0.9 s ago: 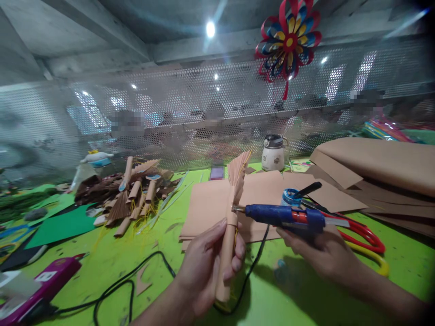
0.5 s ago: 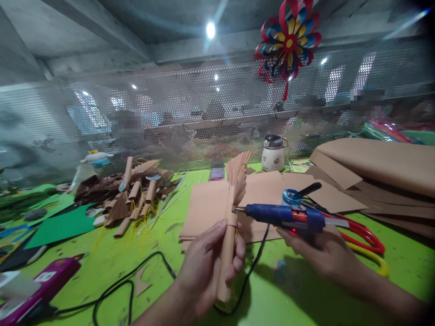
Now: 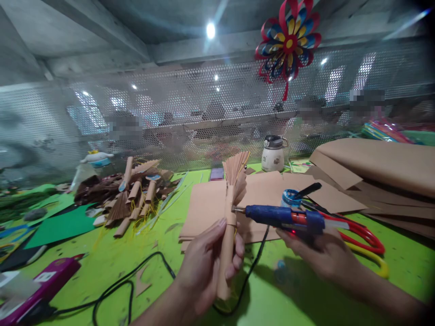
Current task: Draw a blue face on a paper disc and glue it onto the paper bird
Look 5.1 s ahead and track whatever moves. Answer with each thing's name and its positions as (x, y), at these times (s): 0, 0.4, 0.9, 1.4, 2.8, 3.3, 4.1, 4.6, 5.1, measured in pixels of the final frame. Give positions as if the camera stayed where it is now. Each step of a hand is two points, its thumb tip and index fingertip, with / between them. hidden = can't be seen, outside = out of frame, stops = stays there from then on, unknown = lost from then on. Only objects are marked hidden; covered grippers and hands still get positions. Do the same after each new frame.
brown paper bird with pleated wings: (231, 217) (232, 217) (225, 211) (224, 205) (206, 193) (208, 191) (208, 193) (223, 194) (231, 198)
blue hot glue gun: (285, 218) (286, 216) (293, 206) (277, 210) (249, 213) (243, 190) (239, 193) (253, 203) (253, 203)
left hand: (224, 222)/(238, 228) (223, 223)/(238, 229) (219, 220)/(231, 227) (220, 216)/(228, 221) (213, 203)/(213, 212) (212, 204)/(216, 211) (217, 208)/(215, 217) (227, 216)/(225, 224) (233, 220)/(229, 229)
right hand: (278, 236)/(273, 241) (279, 235)/(272, 241) (282, 221)/(287, 237) (270, 220)/(275, 223) (252, 220)/(252, 213) (243, 194)/(243, 186) (240, 186)/(241, 180) (249, 174)/(244, 168) (247, 181)/(248, 172)

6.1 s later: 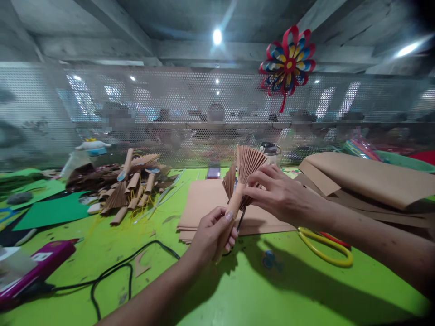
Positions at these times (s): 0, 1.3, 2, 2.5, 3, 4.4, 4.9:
left hand: (239, 214)/(233, 222) (238, 213)/(232, 222) (237, 215)/(232, 224) (243, 217)/(237, 215) (248, 221)/(238, 213) (245, 221)/(229, 211) (242, 221)/(226, 208)
right hand: (250, 197)/(247, 198) (269, 188)/(265, 184) (265, 177)/(269, 181) (264, 183)/(266, 180) (268, 210)/(261, 192) (252, 205)/(254, 208) (242, 225)/(242, 236)

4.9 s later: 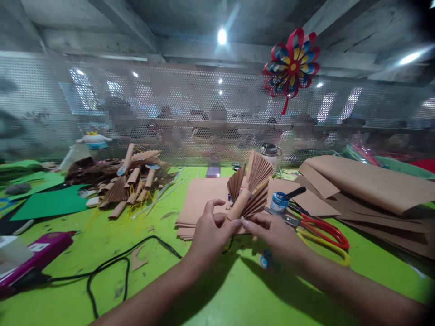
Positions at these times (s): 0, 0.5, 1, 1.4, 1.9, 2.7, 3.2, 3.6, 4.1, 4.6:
brown paper bird with pleated wings: (243, 197) (247, 192) (250, 191) (248, 193) (258, 192) (274, 175) (270, 178) (258, 189) (255, 190) (253, 190)
left hand: (241, 219)/(226, 205) (237, 218)/(224, 195) (230, 217)/(224, 184) (212, 192)/(218, 179) (226, 234)/(219, 262) (231, 212)/(227, 211) (228, 209)/(225, 212) (227, 212)/(226, 211) (227, 211)/(226, 214) (236, 209)/(234, 216)
right hand: (242, 222)/(241, 233) (229, 221)/(222, 228) (235, 217)/(230, 232) (235, 219)/(228, 233) (245, 214)/(237, 227) (261, 198)/(254, 211) (257, 204)/(249, 214) (253, 206)/(247, 221) (251, 208)/(244, 223) (249, 208)/(241, 223)

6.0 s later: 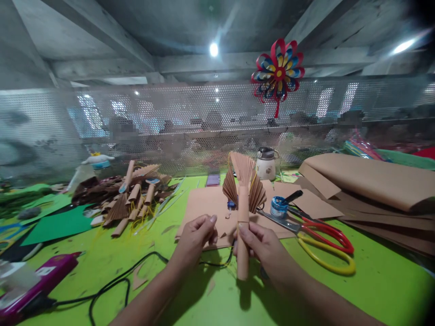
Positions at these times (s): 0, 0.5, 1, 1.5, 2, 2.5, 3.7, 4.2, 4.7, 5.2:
brown paper bird with pleated wings: (243, 201) (242, 202) (242, 202) (241, 203) (241, 203) (241, 204) (240, 204) (241, 204) (251, 195) (244, 199)
left hand: (220, 215)/(212, 238) (217, 214)/(218, 220) (217, 215)/(205, 241) (220, 217)/(221, 227) (226, 223)/(218, 227) (219, 216)/(217, 229) (227, 224)/(226, 217) (227, 223)/(222, 220) (211, 248)/(216, 264) (225, 223)/(228, 225)
right hand: (237, 224)/(235, 240) (235, 227)/(232, 241) (236, 227)/(233, 243) (234, 228)/(232, 243) (235, 227)/(231, 241) (234, 229)/(233, 244) (234, 230)/(229, 243) (234, 229)/(228, 239) (244, 217)/(242, 231) (238, 226)/(236, 240)

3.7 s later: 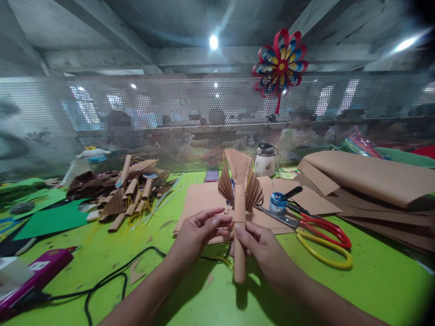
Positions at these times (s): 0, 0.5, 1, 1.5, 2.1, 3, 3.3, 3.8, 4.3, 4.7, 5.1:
brown paper bird with pleated wings: (239, 199) (241, 199) (250, 190) (244, 194) (231, 204) (236, 201) (247, 197) (238, 204) (225, 199) (227, 203) (233, 207)
left hand: (225, 219)/(225, 212) (225, 218)/(220, 216) (210, 243)/(214, 259) (224, 218)/(227, 221) (230, 223)/(234, 223) (245, 230)/(242, 226) (238, 235)/(235, 224) (242, 229)/(242, 239) (233, 219)/(232, 229) (242, 224)/(231, 241) (249, 233)/(236, 243)
right hand: (233, 225)/(228, 238) (233, 224)/(226, 235) (244, 212)/(241, 226) (237, 221)/(235, 235) (226, 238)/(224, 251) (221, 244)/(220, 241) (227, 233)/(224, 235) (213, 254)/(213, 253) (246, 216)/(252, 229) (243, 219)/(252, 234) (243, 220)/(243, 227)

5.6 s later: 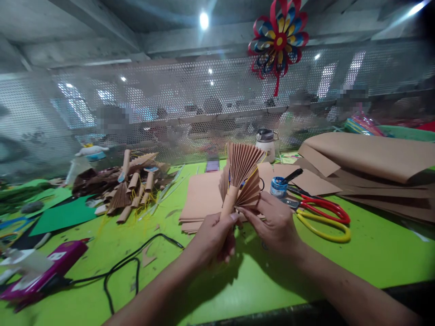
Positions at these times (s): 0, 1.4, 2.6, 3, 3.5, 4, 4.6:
brown paper bird with pleated wings: (233, 194) (234, 196) (228, 194) (224, 194) (225, 194) (222, 195) (222, 197)
left hand: (241, 211)/(240, 226) (239, 215)/(241, 233) (235, 209)/(237, 228) (231, 207)/(235, 225) (231, 211)/(237, 228) (223, 219)/(232, 236) (224, 220)/(234, 234)
right hand: (243, 206)/(240, 210) (254, 193)/(252, 187) (248, 201)/(245, 198) (240, 216)/(238, 207) (242, 226)/(236, 203) (239, 228)/(230, 208) (238, 229)/(230, 208)

